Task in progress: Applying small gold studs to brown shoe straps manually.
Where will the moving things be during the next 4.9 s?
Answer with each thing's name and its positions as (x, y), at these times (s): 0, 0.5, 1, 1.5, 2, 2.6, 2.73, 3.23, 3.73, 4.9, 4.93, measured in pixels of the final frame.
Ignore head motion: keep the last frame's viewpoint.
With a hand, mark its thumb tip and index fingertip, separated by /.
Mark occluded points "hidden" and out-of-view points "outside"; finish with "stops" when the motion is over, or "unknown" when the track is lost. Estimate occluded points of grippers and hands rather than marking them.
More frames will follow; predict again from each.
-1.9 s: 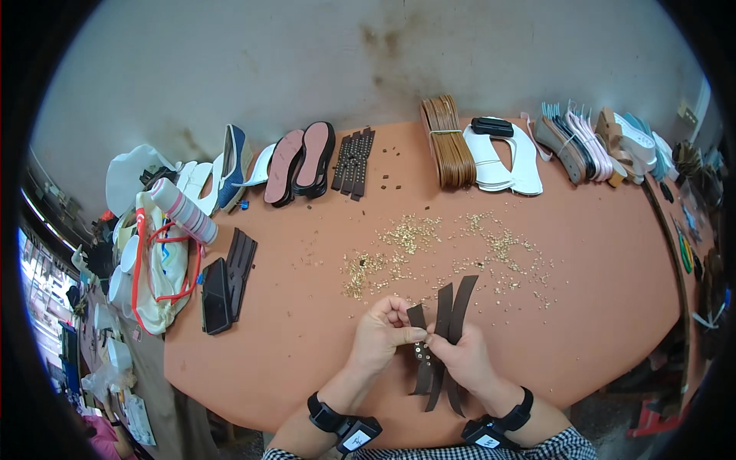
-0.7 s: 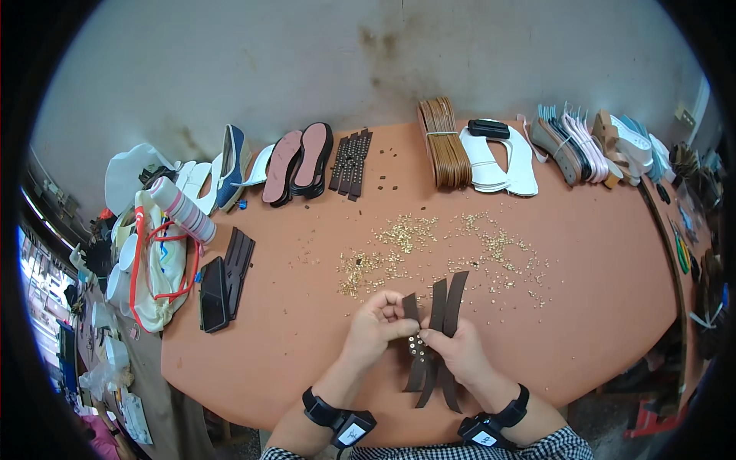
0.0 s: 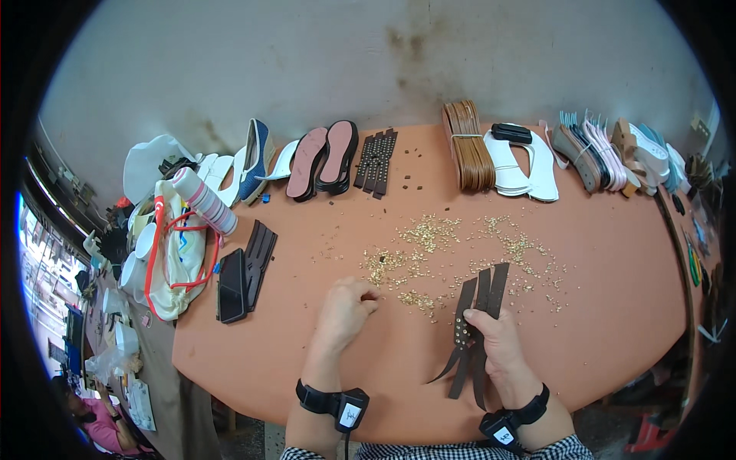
brown leather shoe strap piece: (475, 332) (465, 331) (460, 334) (460, 336) (457, 337) (456, 338) (457, 339) (457, 343) (456, 347) (466, 338) (467, 339)
left hand: (373, 304)/(373, 296) (391, 295)/(389, 292) (425, 319)/(428, 311) (436, 329)/(433, 322) (437, 330)/(433, 325) (437, 330)/(429, 323) (439, 330)/(429, 322) (437, 332)/(423, 321) (439, 334)/(421, 328) (367, 306)/(363, 305) (368, 305)/(363, 304)
right hand: (468, 311)/(468, 313) (460, 311)/(458, 313) (454, 318)/(451, 313) (452, 320)/(446, 318) (450, 323)/(439, 321) (450, 325)/(439, 320) (451, 325)/(439, 320) (449, 329)/(441, 326) (449, 333)/(441, 327) (462, 314)/(461, 315) (462, 313)/(462, 314)

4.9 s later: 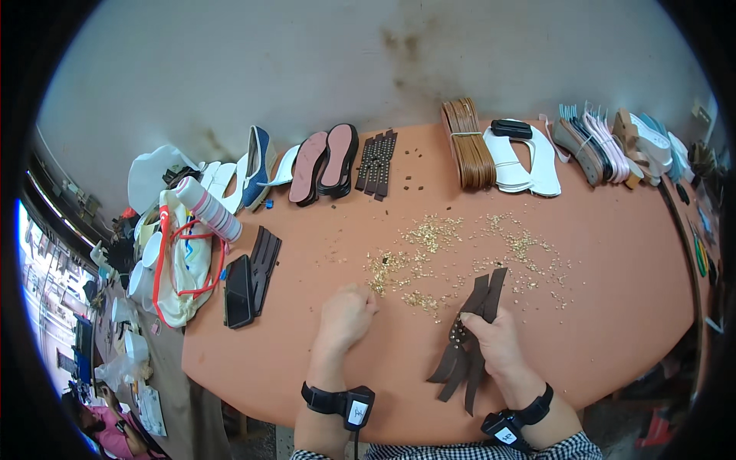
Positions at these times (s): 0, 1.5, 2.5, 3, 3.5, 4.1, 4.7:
brown leather shoe strap piece: (470, 338) (460, 342) stops
left hand: (372, 307)/(367, 306) (445, 328)/(439, 323) (441, 329)/(432, 319) (439, 327)/(432, 315) (440, 326)/(430, 314) (443, 321)/(442, 317) (442, 325)/(440, 322)
right hand: (465, 313)/(465, 313) (455, 325)/(445, 319) (451, 330)/(447, 327) (450, 331)/(445, 324) (451, 329)/(446, 325) (456, 319)/(448, 315) (461, 317)/(449, 315)

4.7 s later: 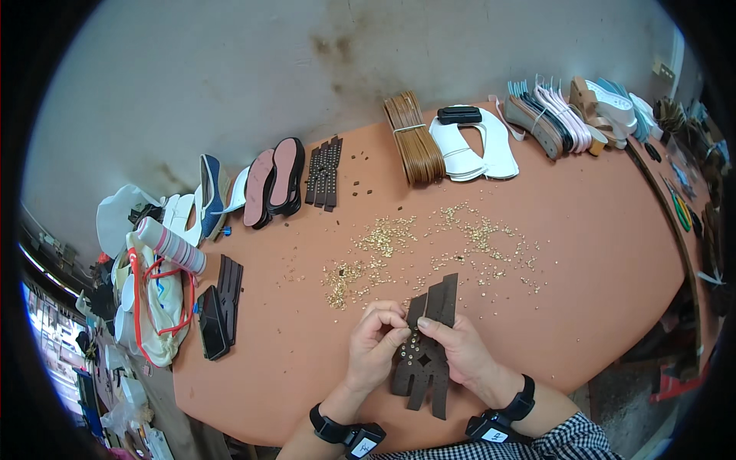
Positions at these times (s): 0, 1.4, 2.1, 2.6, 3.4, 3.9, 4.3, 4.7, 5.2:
left hand: (407, 331)/(404, 328) (351, 301)/(349, 291) (340, 304)/(337, 301) (348, 303)/(345, 300) (411, 339)/(400, 334) (408, 337)/(401, 331) (403, 334)/(395, 329) (406, 336)/(385, 318) (408, 338)/(388, 323)
right hand: (424, 320)/(412, 320) (423, 322)/(423, 318) (425, 319)/(422, 316) (420, 322)/(418, 316) (414, 334)/(408, 328) (413, 337)/(410, 332) (413, 337)/(409, 331) (413, 340)/(411, 338) (413, 344)/(412, 344)

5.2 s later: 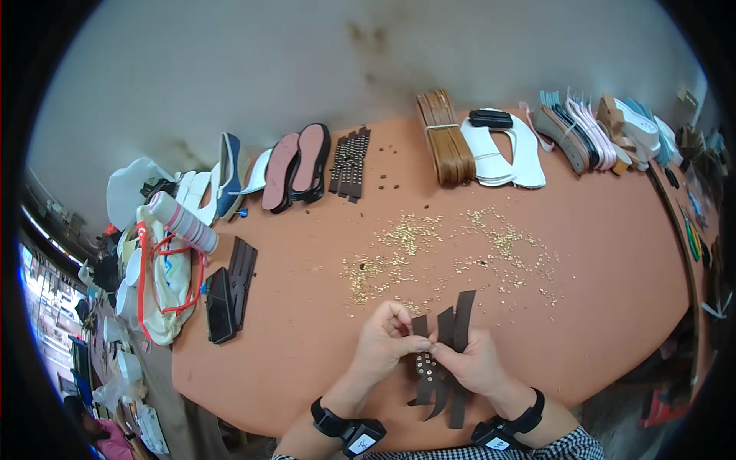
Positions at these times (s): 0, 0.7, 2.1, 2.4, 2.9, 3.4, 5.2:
brown leather shoe strap piece: (442, 361) (460, 345) (438, 352) (436, 357) (433, 359) (434, 364) (439, 364)
left hand: (427, 339)/(409, 322) (348, 307)/(341, 303) (412, 329)/(409, 326) (426, 336)/(419, 331) stops
right hand: (431, 346)/(430, 345) (450, 317)/(454, 316) (437, 325)/(430, 323) (434, 331)/(428, 320) (433, 337)/(425, 328) (436, 340)/(427, 326) (434, 339)/(431, 329)

